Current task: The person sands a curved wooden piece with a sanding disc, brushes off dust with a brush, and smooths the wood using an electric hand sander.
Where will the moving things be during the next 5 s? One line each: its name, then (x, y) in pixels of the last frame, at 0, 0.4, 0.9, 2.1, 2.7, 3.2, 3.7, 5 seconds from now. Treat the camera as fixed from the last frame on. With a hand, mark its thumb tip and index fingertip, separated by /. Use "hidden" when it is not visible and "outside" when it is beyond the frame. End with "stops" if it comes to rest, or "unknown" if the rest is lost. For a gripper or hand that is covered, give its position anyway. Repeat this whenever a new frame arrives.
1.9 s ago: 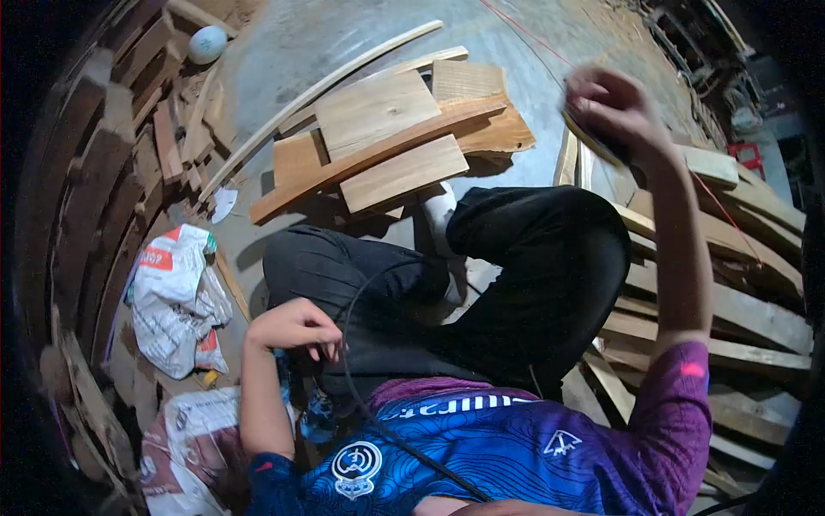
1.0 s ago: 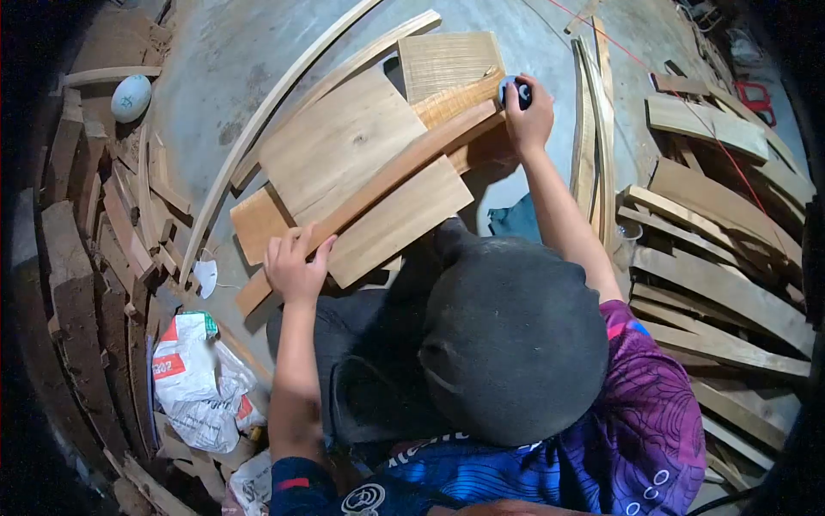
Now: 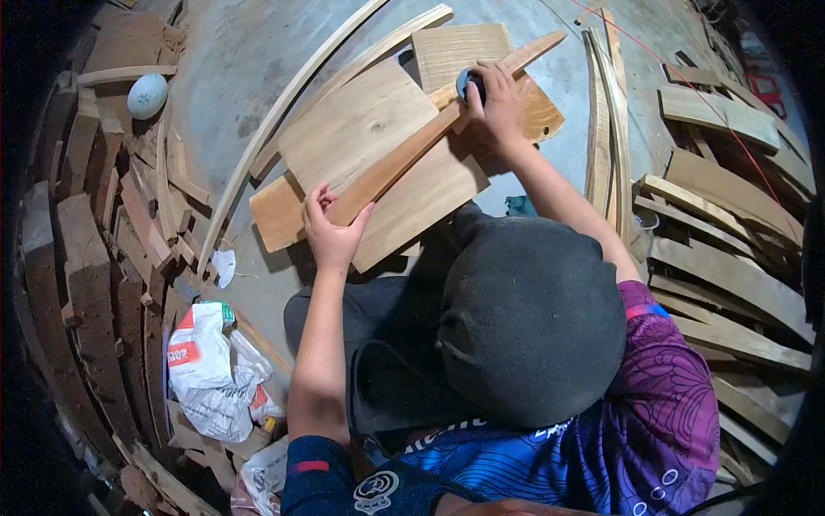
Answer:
curved reddish-brown wooden piece: (441, 125) (429, 131) (459, 113) (423, 127) (436, 117) (431, 123) (430, 123) (430, 139)
round black sanding disc: (472, 88) (434, 119) (370, 199) (401, 129) (319, 210) (416, 114) (481, 77) (503, 81)
left hand: (370, 205)/(331, 186) (376, 201)/(327, 168) (369, 205)/(324, 169) (349, 202)/(323, 181) (338, 218)/(313, 200) (345, 210)/(316, 195) (343, 218)/(317, 198) (347, 224)/(323, 208)
right hand: (463, 87)/(468, 70) (429, 124)/(427, 103) (379, 229)/(357, 200) (396, 138)/(398, 111) (331, 230)/(308, 207) (405, 134)/(407, 109) (467, 87)/(473, 66) (483, 89)/(495, 68)

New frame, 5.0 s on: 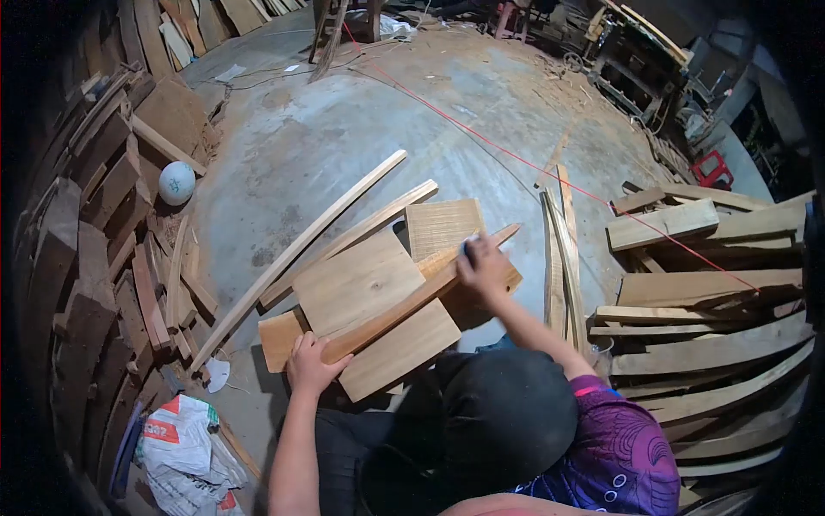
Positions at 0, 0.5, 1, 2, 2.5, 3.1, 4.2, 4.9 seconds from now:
curved reddish-brown wooden piece: (419, 298) (409, 302) (408, 302) (411, 308) (421, 281) (417, 278) (421, 272) (405, 288)
round black sanding disc: (473, 252) (509, 227) (490, 237) (424, 289) (382, 317) (360, 333) (538, 333) (522, 334)
wooden-handled paintbrush: hidden hidden hidden hidden hidden hidden (531, 419) (520, 330)
left hand: (348, 358)/(330, 343) (349, 358)/(329, 344) (348, 356)/(329, 343) (352, 353)/(329, 338) (368, 338)/(346, 326) (362, 344)/(342, 320) (370, 350)/(350, 331) (364, 350)/(340, 341)
right hand: (458, 259)/(467, 241) (495, 227)/(507, 215) (477, 242)/(489, 224) (414, 303)/(418, 280) (381, 335)/(374, 313) (367, 352)/(356, 331) (529, 330)/(548, 315) (519, 319)/(517, 321)

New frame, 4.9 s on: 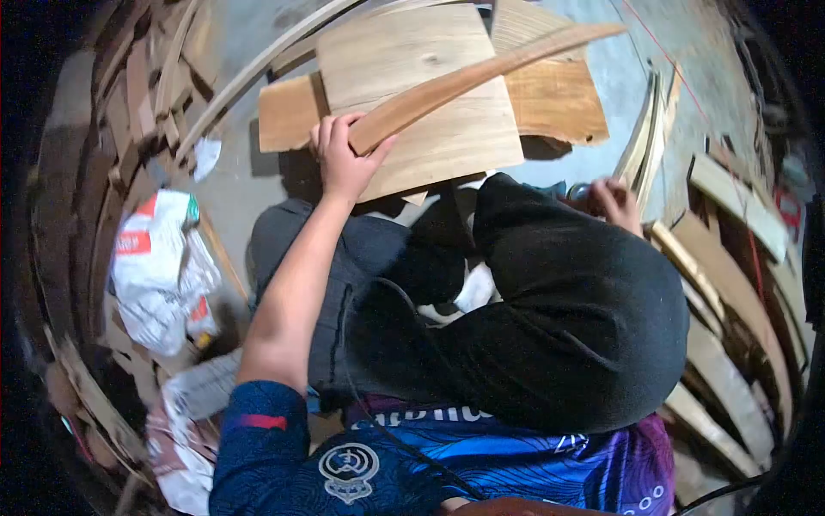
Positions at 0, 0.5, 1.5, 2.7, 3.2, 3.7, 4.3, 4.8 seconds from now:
curved reddish-brown wooden piece: (477, 74) (476, 67) (484, 70) (470, 75) (438, 103) (462, 104) (450, 107) (445, 113)
wooden-handled paintbrush: (598, 197) (404, 79) (562, 37) (623, 50) (586, 71) (496, 88) (393, 110) (405, 107)
left hand: (392, 138)/(361, 118) (392, 138)/(359, 120) (391, 142)/(358, 123) (309, 165)/(291, 139) (300, 170)/(306, 130) (348, 177)/(333, 136) (338, 152)/(331, 139) (326, 150)/(332, 132)
right hand: (597, 183)/(591, 183) (402, 65)/(413, 60) (575, 43)/(581, 39) (638, 44)/(638, 51) (583, 31)/(594, 37) (506, 63)/(511, 51) (381, 82)/(389, 64) (397, 75)/(410, 63)

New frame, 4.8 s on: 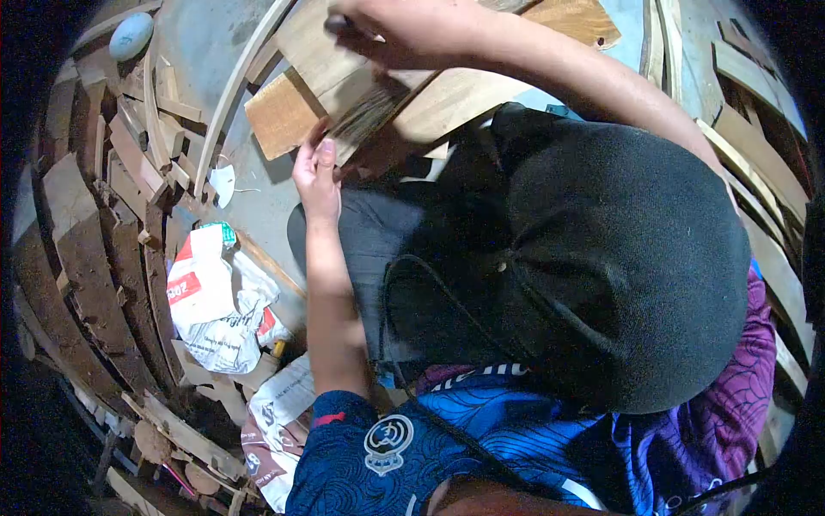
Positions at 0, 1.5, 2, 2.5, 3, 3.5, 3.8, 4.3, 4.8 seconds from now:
curved reddish-brown wooden piece: (432, 58) (449, 54) (460, 42) (478, 30) (481, 28) (478, 30) (490, 25) (505, 38) (499, 40)
wooden-handled paintbrush: (367, 71) (420, 31) outside outside outside outside outside outside (551, 11)
left hand: (323, 139)/(324, 119) (374, 152)/(352, 121) (379, 147)/(352, 121) (375, 146)/(350, 116) (371, 146)/(345, 114) (380, 145)/(349, 119) (380, 149)/(353, 124) (392, 148)/(364, 130) (387, 144)/(358, 125)
right hand: (353, 42)/(362, 23) (409, 25)/(411, 13) outside outside outside outside outside outside outside

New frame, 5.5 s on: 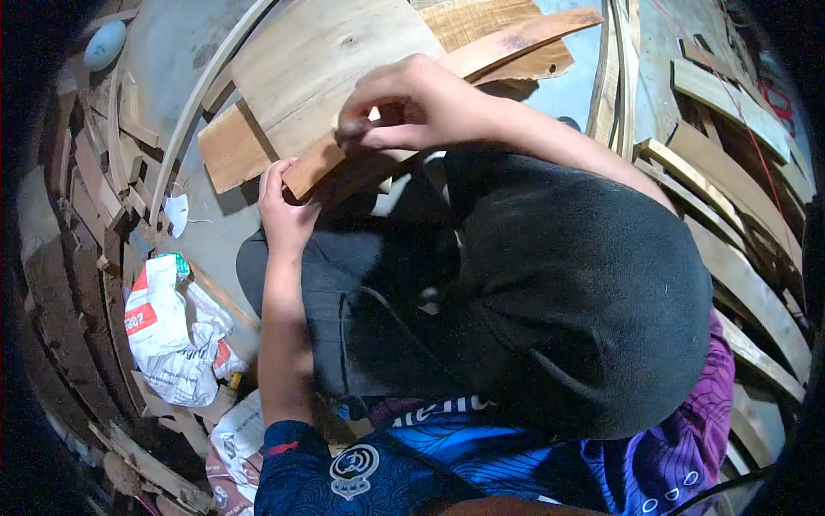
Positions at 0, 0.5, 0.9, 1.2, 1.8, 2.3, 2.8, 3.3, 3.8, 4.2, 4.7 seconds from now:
wooden-handled paintbrush: (361, 139) (375, 105) (425, 71) (428, 70) (432, 69) (434, 72) (435, 71) (436, 73) (439, 73) (438, 72) (462, 56)
right hand: (361, 141)/(351, 120) (367, 118)/(376, 106) (406, 75)/(421, 72) (409, 75)/(426, 76) (411, 74)/(429, 77) (412, 75)/(424, 75) (414, 75)/(428, 77) (414, 75)/(432, 79) (415, 74)/(430, 77) (416, 74)/(430, 76) (438, 59)/(441, 59)

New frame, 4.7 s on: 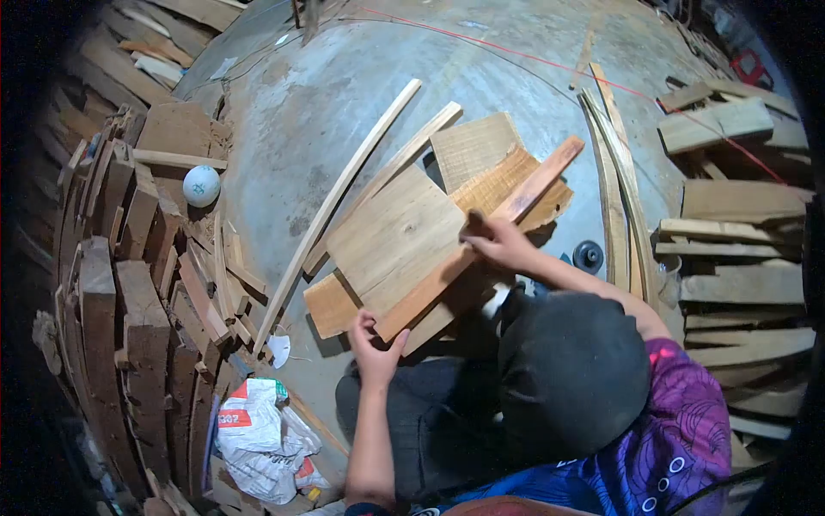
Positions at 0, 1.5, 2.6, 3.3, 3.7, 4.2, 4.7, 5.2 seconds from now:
curved reddish-brown wooden piece: (487, 231) hidden (480, 257) stops
wooden-handled paintbrush: (480, 232) (517, 76) hidden (403, 220) (410, 274) (418, 260) (449, 257) (451, 246)
right hand: (464, 239)/(467, 238) (676, 152)/(685, 155) (661, 53)/(680, 79) (353, 299)/(378, 271) (367, 292)/(390, 277) (416, 269)/(419, 261) (443, 261)/(435, 255) (451, 254)/(449, 248)

